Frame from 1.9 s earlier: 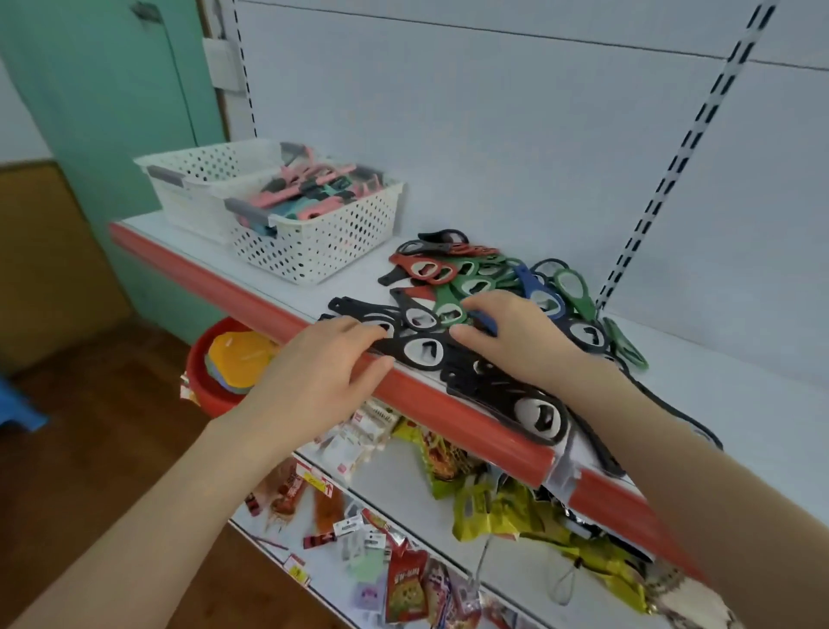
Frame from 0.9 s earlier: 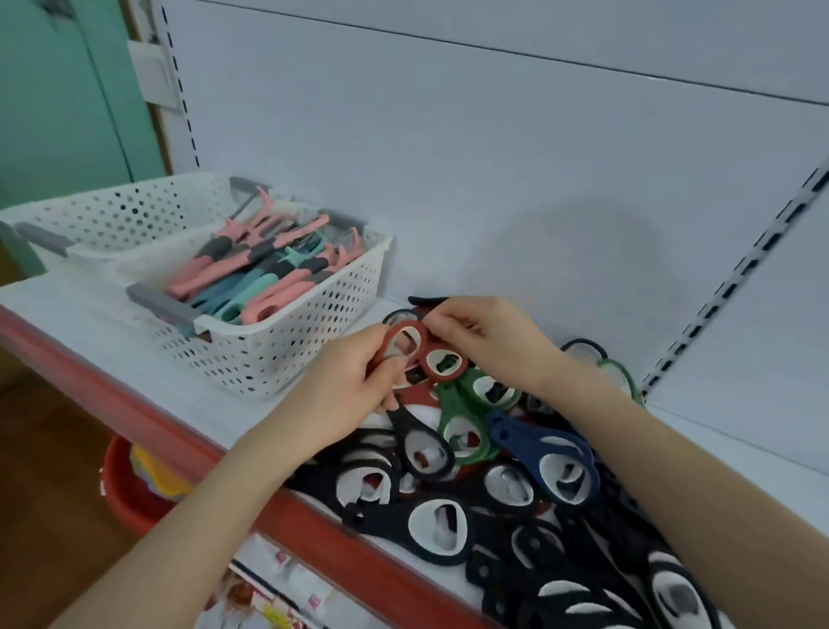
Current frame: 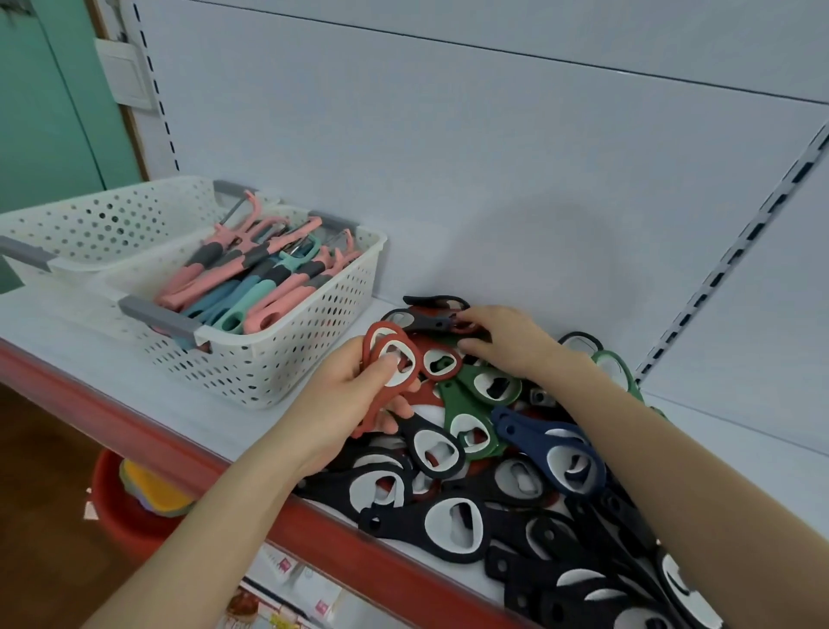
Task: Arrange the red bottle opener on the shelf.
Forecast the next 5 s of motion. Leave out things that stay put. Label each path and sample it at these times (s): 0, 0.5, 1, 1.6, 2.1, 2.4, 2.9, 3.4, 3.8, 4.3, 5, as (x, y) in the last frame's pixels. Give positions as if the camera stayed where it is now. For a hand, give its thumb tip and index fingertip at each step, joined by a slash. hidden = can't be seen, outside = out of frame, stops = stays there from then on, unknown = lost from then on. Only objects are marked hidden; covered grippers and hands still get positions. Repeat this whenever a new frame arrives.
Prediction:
stack of red bottle openers: (389, 367) (367, 342) (384, 368) (383, 371) (364, 368) (405, 363) (380, 366) (355, 365) (342, 379) (317, 393) (353, 376)
left hand: (395, 354)/(406, 360) (371, 324)/(390, 330) (393, 356)/(405, 344) (403, 365)/(415, 352) (382, 349)/(390, 337) (422, 335)/(436, 337) (400, 349)/(408, 335) (372, 355)/(387, 336) (350, 346)/(370, 340) (340, 374)/(363, 365) (370, 332)/(406, 326)
right hand: (456, 336)/(451, 315) (508, 282)/(499, 295) (461, 334)/(470, 322) (424, 359)/(411, 307) (476, 304)/(484, 336) (432, 311)/(440, 344) (485, 303)/(480, 310) (431, 342)/(417, 328) (411, 389)/(395, 368) (402, 395)/(399, 379) (410, 362)/(407, 354)

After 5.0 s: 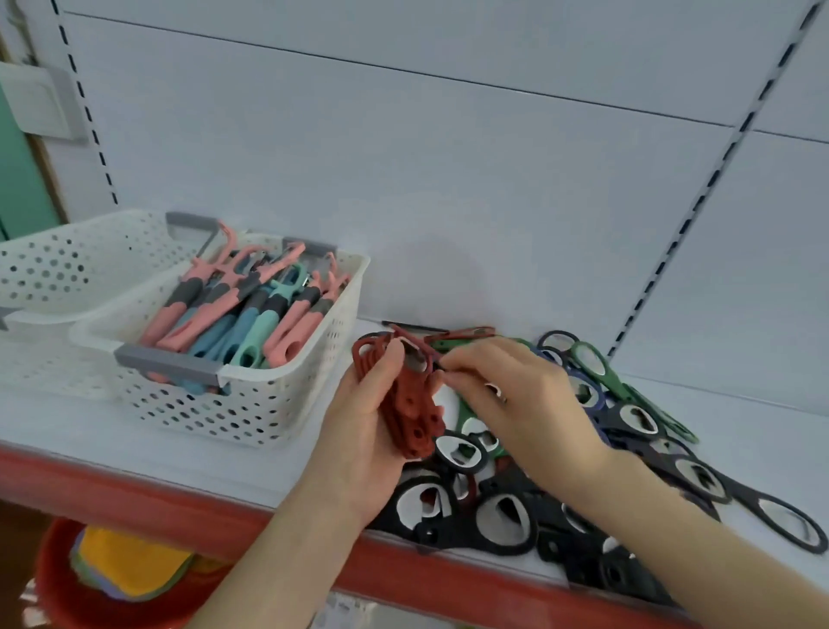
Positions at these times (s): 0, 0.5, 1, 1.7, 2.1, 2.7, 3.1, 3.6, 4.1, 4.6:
stack of red bottle openers: (405, 390) (602, 387) outside outside outside outside outside outside outside outside
left hand: (409, 345)/(429, 337) (612, 359)/(591, 336) outside outside outside outside outside outside outside outside
right hand: (447, 369)/(439, 363) (645, 418)/(597, 412) outside outside outside outside outside outside outside outside

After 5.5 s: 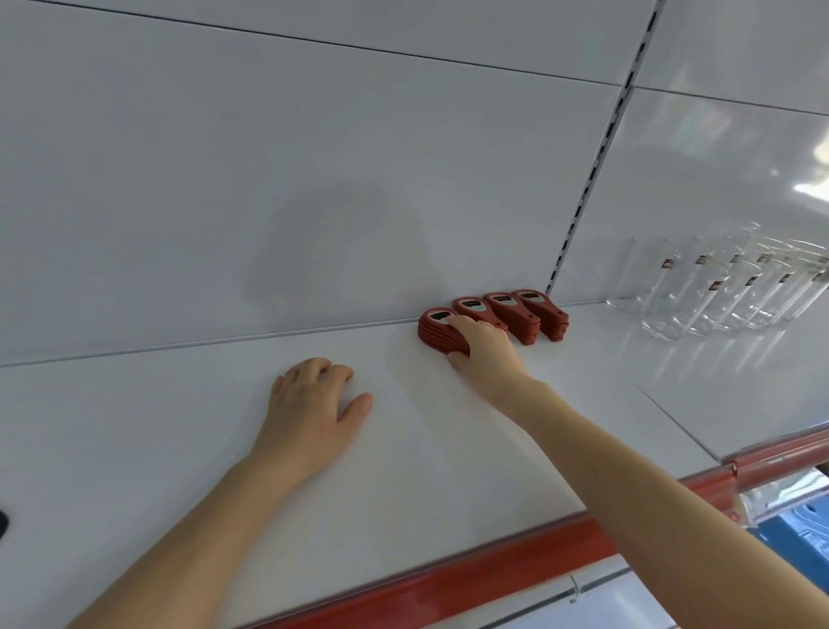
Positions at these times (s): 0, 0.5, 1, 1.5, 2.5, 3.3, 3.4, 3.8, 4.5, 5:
left hand: (367, 401)/(348, 373) (370, 398)/(347, 373) (369, 399)/(347, 375) (369, 399)/(347, 375) (371, 399)/(348, 374) (370, 396)/(346, 375) (371, 399)/(347, 378) (372, 398)/(347, 376) (171, 466)/(140, 411) unknown
right hand: (455, 350)/(446, 315) (461, 337)/(449, 315) (459, 337)/(443, 300) (450, 329)/(453, 312) (452, 330)/(448, 310) (459, 320)/(460, 336) (459, 319)/(460, 332) (466, 322)/(472, 327) (262, 378)/(258, 328) outside

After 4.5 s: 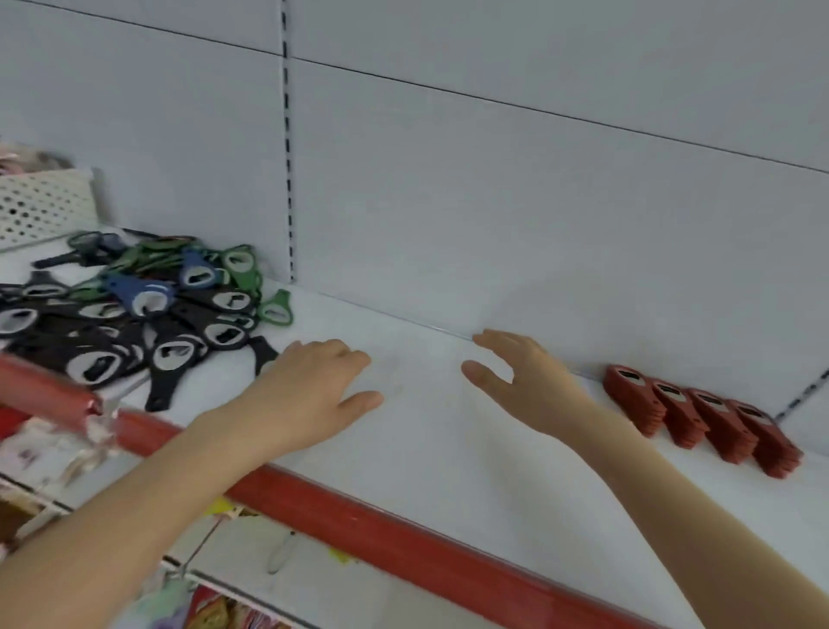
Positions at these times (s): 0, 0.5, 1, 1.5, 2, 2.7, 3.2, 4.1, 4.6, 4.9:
stack of red bottle openers: hidden hidden hidden (144, 230) (44, 229) (16, 232) (15, 226) (51, 224) (52, 240) (46, 246)
left hand: (398, 384)/(382, 345) (2, 325)/(23, 288) outside outside (42, 239)/(40, 237) (20, 238)/(23, 226) (20, 227)/(30, 225) (48, 210)/(66, 205) (49, 226)/(72, 218) (49, 225)/(70, 221)
right hand: (463, 358)/(468, 323) (126, 294)/(150, 269) (107, 234)/(133, 228) (152, 224)/(164, 233) (88, 223)/(94, 228) (134, 278)/(126, 272) (119, 272)/(122, 260) (76, 248)/(89, 246) (111, 277)/(122, 285) (152, 292)/(160, 281)

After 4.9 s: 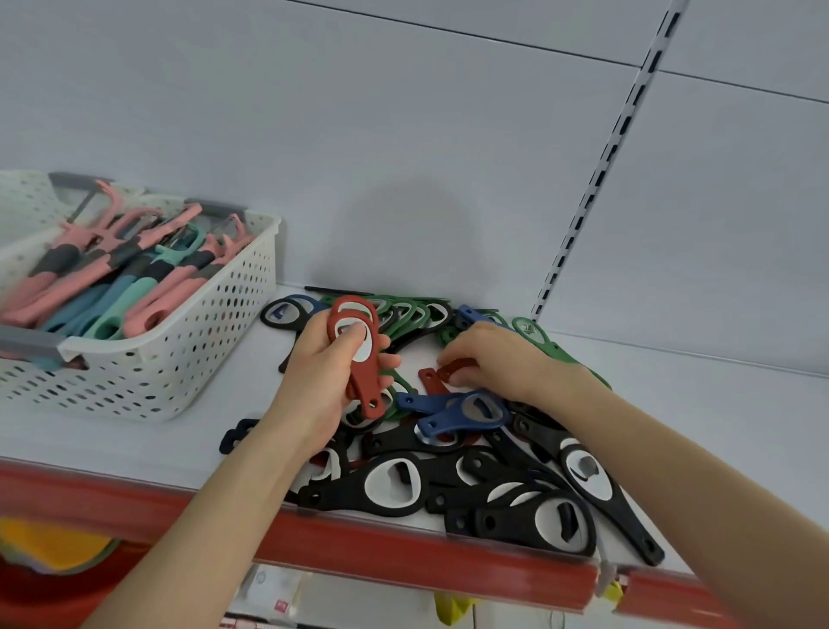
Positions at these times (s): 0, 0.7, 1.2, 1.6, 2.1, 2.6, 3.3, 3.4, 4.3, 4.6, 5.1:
stack of red bottle openers: (359, 350) (368, 353) (358, 351) (374, 353) (389, 352) (385, 354) (390, 365) (392, 371) (364, 358) (347, 369) (339, 365)
blue bottle opener: (464, 411) (464, 411) (464, 411) (464, 411) (464, 411) (464, 411) (464, 411) (464, 411) (464, 411) (443, 386) (440, 356)
left hand: (362, 323)/(372, 311) (382, 333)/(385, 320) (375, 348)/(377, 310) (373, 298)/(389, 302) (403, 329)/(395, 287) (391, 297)/(398, 291) (408, 326)/(407, 304) (409, 330)/(411, 311) (366, 294)/(360, 294) (348, 294)/(355, 305) (330, 287)/(341, 303)
right hand: (446, 374)/(431, 355) (396, 346)/(384, 340) (425, 370)/(444, 374) (432, 299)/(434, 293) (467, 374)/(473, 358) (465, 275)/(459, 265) (473, 380)/(474, 365) (473, 379)/(468, 362) (419, 380)/(412, 379) (422, 414)/(419, 397) (395, 419)/(438, 409)

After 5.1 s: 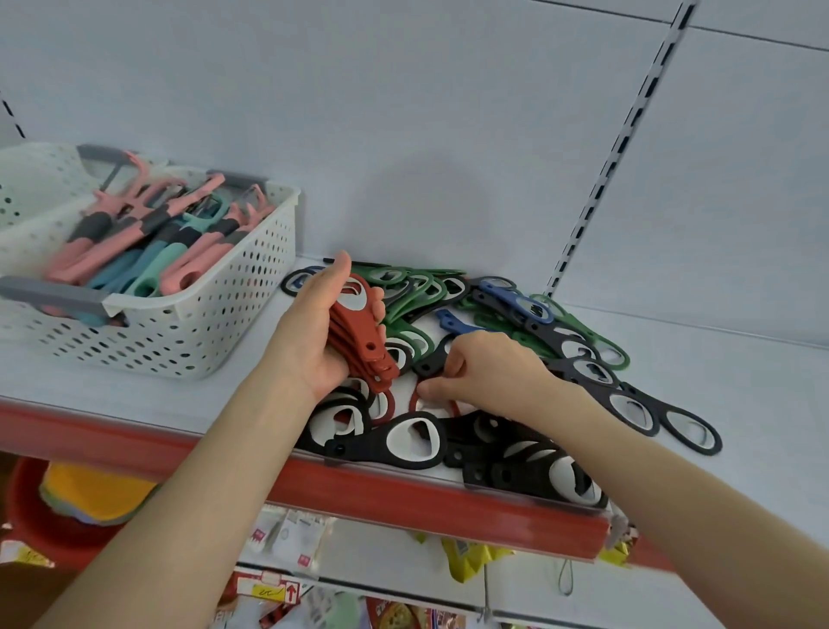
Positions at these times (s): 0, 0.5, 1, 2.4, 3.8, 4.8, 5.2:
stack of red bottle openers: (360, 329) (366, 337) (373, 343) (329, 333) (415, 338) (405, 320) (396, 327)
left hand: (352, 252)/(362, 270) (360, 259)/(370, 284) (376, 270)/(377, 285) (334, 282)/(336, 276) (418, 298)/(406, 272) (411, 284)/(399, 272) (391, 283)/(388, 283)
right hand: (414, 382)/(455, 375) (441, 372)/(478, 361) (453, 291)/(463, 284) (391, 396)/(416, 386) (461, 321)/(455, 363) (418, 317)/(406, 323) (446, 311)/(451, 283)

